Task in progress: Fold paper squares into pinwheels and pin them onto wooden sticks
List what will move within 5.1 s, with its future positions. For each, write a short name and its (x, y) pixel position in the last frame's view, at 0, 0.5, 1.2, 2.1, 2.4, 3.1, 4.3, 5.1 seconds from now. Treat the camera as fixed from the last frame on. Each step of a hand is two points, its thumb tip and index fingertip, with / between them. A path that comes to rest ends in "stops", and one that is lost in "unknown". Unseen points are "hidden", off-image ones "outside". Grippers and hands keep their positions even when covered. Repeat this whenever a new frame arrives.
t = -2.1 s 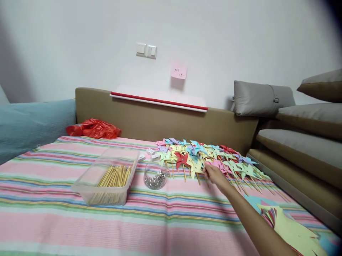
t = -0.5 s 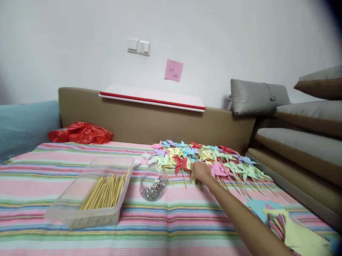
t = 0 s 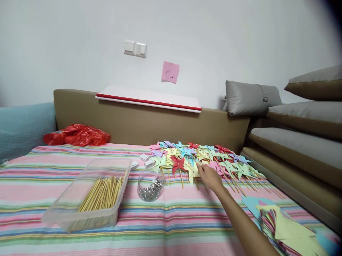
pale yellow slit paper square: (294, 232) (289, 228) (300, 233) (293, 214) (207, 241) (183, 236) (195, 238) outside
right hand: (197, 164)/(199, 174) outside/(289, 234) (315, 245)/(303, 240) (327, 226)/(297, 212) (226, 232)/(215, 227) outside/(192, 252) (206, 255)/outside outside/(196, 241)

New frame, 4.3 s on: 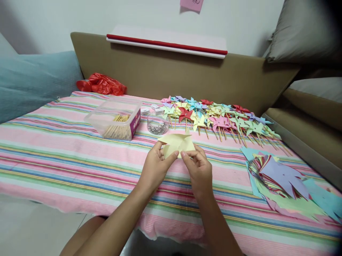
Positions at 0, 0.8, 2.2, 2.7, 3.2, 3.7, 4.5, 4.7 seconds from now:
pale yellow slit paper square: (177, 145) (178, 157) (187, 149) (184, 150) (171, 143) (172, 142) (182, 145) (183, 146)
left hand: (182, 151)/(177, 141) (182, 162)/(182, 150) (186, 157)/(180, 153) (185, 151)/(182, 156) (172, 142)/(169, 146) (174, 143)/(170, 148) (183, 149)/(180, 154) (183, 151)/(182, 152)
right hand: (182, 153)/(183, 156) (180, 160)/(179, 150) (188, 149)/(189, 141) (185, 151)/(187, 142) (183, 154)/(193, 138) (176, 157)/(175, 156) (183, 153)/(184, 155) (183, 153)/(184, 156)

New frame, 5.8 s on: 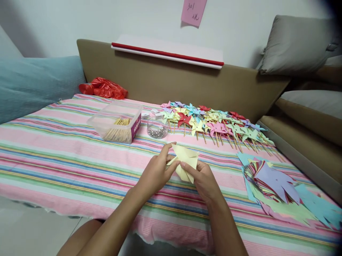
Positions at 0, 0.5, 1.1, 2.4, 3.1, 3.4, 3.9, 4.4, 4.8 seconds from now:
pale yellow slit paper square: (184, 160) (189, 155) (185, 155) (167, 148) (177, 153) (179, 152) (180, 153) (181, 160) (186, 157)
left hand: (179, 161)/(177, 145) (190, 164)/(182, 156) (184, 155)/(182, 157) (168, 146)/(166, 151) (178, 153)/(176, 160) (180, 155)/(177, 161) (180, 154)/(173, 166) (178, 158)/(172, 168) (179, 157)/(178, 155)
right hand: (182, 162)/(178, 159) (189, 153)/(186, 148) (183, 156)/(180, 152) (176, 165)/(174, 158) (180, 158)/(181, 160) (180, 159)/(182, 161) (182, 157)/(197, 150) (183, 162)/(179, 157) (185, 157)/(182, 154)

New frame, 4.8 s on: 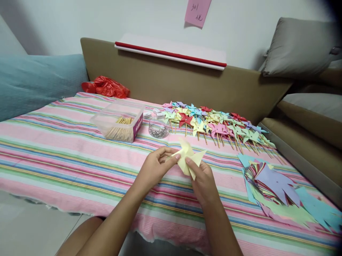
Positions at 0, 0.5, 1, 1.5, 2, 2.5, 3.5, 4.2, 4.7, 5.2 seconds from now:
pale yellow slit paper square: (188, 156) (184, 155) (171, 150) (174, 150) (178, 152) (180, 153) (79, 122) (70, 125) (103, 120) (144, 127)
left hand: (180, 156)/(179, 155) (186, 156)/(184, 161) (173, 147)/(173, 151) (177, 151)/(171, 162) (181, 153)/(173, 165) (184, 157)/(177, 164) (76, 122)/(73, 114) (68, 123)/(65, 117) (103, 119)/(100, 114) (144, 126)/(142, 125)
right hand: (186, 157)/(183, 154) (184, 156)/(181, 153) (184, 160)/(199, 143) (181, 159)/(179, 160) (182, 158)/(184, 162) (182, 158)/(184, 163) (151, 126)/(152, 126) (147, 126)/(150, 125) (199, 156)/(200, 159) (193, 167)/(196, 157)

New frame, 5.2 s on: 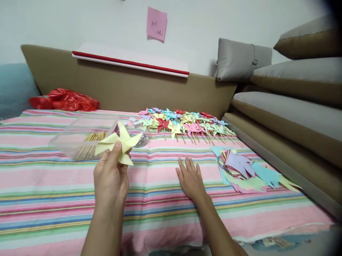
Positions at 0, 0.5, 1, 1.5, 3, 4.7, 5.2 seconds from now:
pale yellow slit paper square: (121, 144) (147, 149) (170, 156) (175, 159) (182, 165) (177, 163) (175, 165)
left hand: (121, 142)/(119, 141) (150, 148)/(146, 148) (173, 158)/(170, 162) (177, 161)/(174, 165) (173, 169)/(179, 166) unknown
right hand: (178, 171)/(179, 160) (184, 165)/(180, 163) (177, 165)/(175, 165) (179, 164)/(178, 165) (182, 166)/(180, 164) (177, 166)/(176, 165) (177, 165)/(173, 165)

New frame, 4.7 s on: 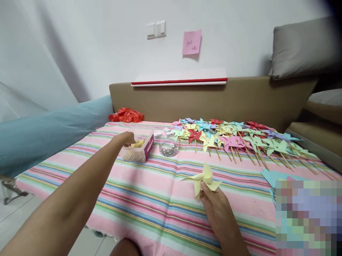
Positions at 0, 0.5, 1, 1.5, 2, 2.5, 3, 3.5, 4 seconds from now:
pale yellow slit paper square: (203, 179) (202, 180) (211, 179) (230, 190) (229, 207) (233, 208) (233, 208) (232, 206) (200, 161)
thin wooden stick: hidden hidden (170, 146) (206, 179) (223, 193) (226, 196) (227, 197) (224, 196) (195, 178)
right hand: (202, 183)/(202, 181) (203, 182)/(200, 180) (210, 180)/(208, 177) (226, 185)/(228, 187) (238, 202)/(237, 201) (241, 201)/(241, 202) (241, 202)/(240, 200) (239, 200)/(237, 199) (216, 186)/(216, 171)

